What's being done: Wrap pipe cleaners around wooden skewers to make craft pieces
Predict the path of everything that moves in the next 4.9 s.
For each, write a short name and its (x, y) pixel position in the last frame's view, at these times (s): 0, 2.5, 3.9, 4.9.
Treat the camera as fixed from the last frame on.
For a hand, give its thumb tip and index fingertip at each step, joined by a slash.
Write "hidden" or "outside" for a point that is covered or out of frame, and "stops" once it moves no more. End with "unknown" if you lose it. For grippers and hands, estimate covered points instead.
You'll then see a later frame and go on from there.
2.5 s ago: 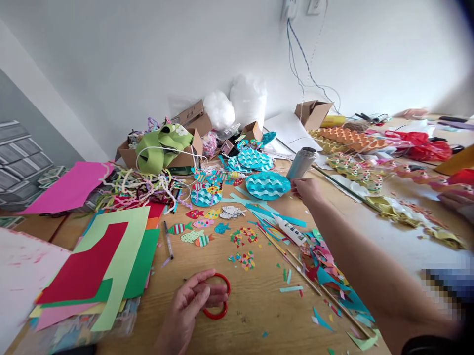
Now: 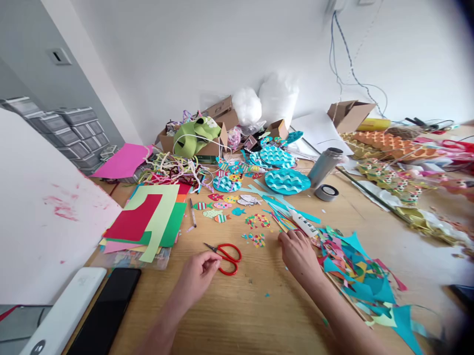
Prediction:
red-handled scissors: (224, 256) (224, 256) (221, 256) (285, 231)
left hand: (222, 262)/(224, 265) (190, 168)/(189, 166) (174, 211)/(168, 211) (178, 220)/(170, 223)

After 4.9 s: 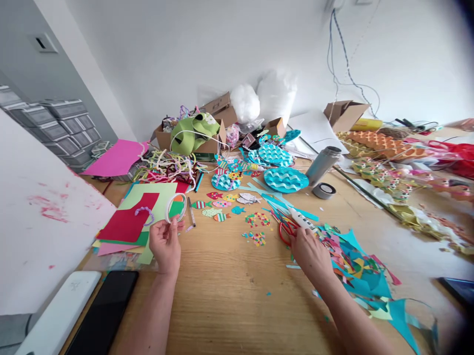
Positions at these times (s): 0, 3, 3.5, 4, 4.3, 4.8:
thin white tape ring: (176, 207) (156, 191) (156, 200) stops
purple pipe cleaner: (145, 210) hidden (147, 211) (168, 216) (179, 222) (202, 222)
left hand: (177, 219)/(169, 222) (151, 187)/(153, 190) (143, 207)/(145, 203) (154, 208)/(153, 205) (171, 217)/(169, 212) (192, 226)/(193, 225)

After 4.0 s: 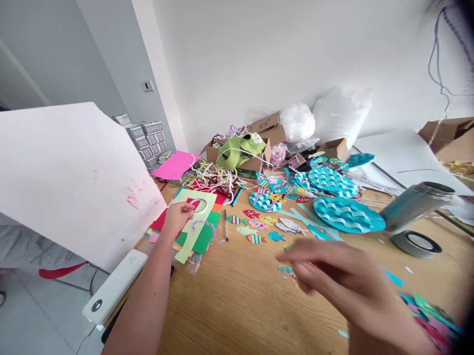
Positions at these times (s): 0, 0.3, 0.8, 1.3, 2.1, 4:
purple pipe cleaner: (207, 224) (216, 232) (236, 239) (243, 251) stops
dark brown pipe cleaner: hidden hidden hidden hidden (237, 192) (241, 300)
left hand: (196, 213)/(195, 211) (208, 225)/(206, 220) (225, 239)/(225, 238) (227, 234)/(228, 229) (226, 228)/(229, 228) (230, 264)/(230, 275)
right hand: (293, 274)/(276, 268) (246, 236)/(243, 228) (236, 206)/(235, 211) unknown

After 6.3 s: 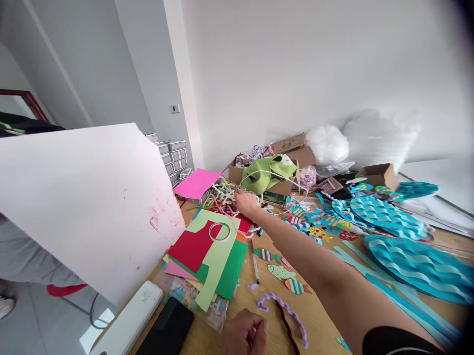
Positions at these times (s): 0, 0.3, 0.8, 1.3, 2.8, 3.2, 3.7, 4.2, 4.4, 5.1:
white pipe cleaner: hidden (229, 181) (245, 186) outside outside outside outside (391, 319) (400, 299) (379, 332)
right hand: (234, 203)/(235, 197) (236, 193)/(237, 190) (256, 215)/(258, 219) outside outside outside outside outside outside (439, 278)/(422, 285)

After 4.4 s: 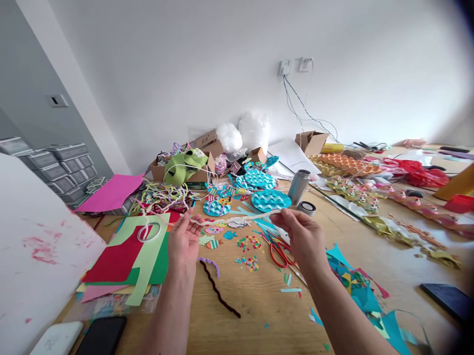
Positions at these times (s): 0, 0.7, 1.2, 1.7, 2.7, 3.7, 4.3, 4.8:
white pipe cleaner: (237, 219) (229, 239) (224, 251) (233, 262) (195, 222) (201, 241) (214, 281) (217, 262)
left hand: (190, 212)/(192, 209) (203, 210)/(204, 207) (220, 219)/(223, 217) (225, 222)/(227, 222) (172, 207)/(174, 211) (190, 210)/(175, 194) (234, 237)/(218, 202) (235, 227)/(234, 245)
right hand: (281, 211)/(280, 215) (247, 202)/(247, 208) (224, 218)/(225, 206) (224, 219)/(221, 212) (217, 228)/(218, 234) (215, 251)/(216, 250) (230, 232)/(224, 234) (234, 214)/(235, 220)

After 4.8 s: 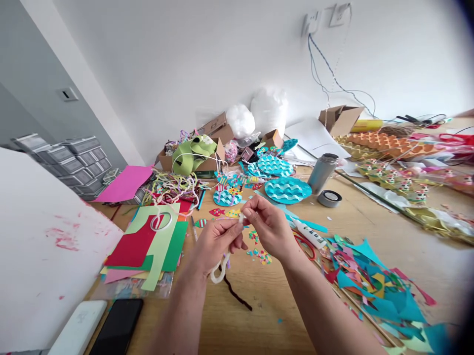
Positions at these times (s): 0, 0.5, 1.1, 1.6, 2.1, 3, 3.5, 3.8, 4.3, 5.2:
red-handled scissors: (304, 244) (298, 244) (293, 244) (264, 266) (241, 271) (245, 273) (241, 268) (249, 267) (256, 281) (286, 319)
white pipe cleaner: (224, 262) (255, 223) (219, 208) (208, 208) (215, 211) (219, 213) (220, 209) (224, 212) (225, 214) (186, 254)
left hand: (244, 224)/(243, 243) (258, 233)/(265, 248) (225, 209)/(228, 212) (213, 204)/(219, 205) (217, 207)/(229, 208) (220, 209)/(231, 209) (225, 210)/(237, 213) (227, 210)/(237, 213) (228, 211)/(238, 213) (194, 245)/(196, 245)
right hand: (242, 209)/(244, 216) (260, 197)/(259, 202) (297, 247)/(298, 249) (256, 261)/(263, 265) (226, 260)/(238, 275) (231, 261)/(236, 285) (226, 253)/(236, 278) (232, 255)/(246, 279) (237, 266)/(253, 295) (294, 319)/(295, 328)

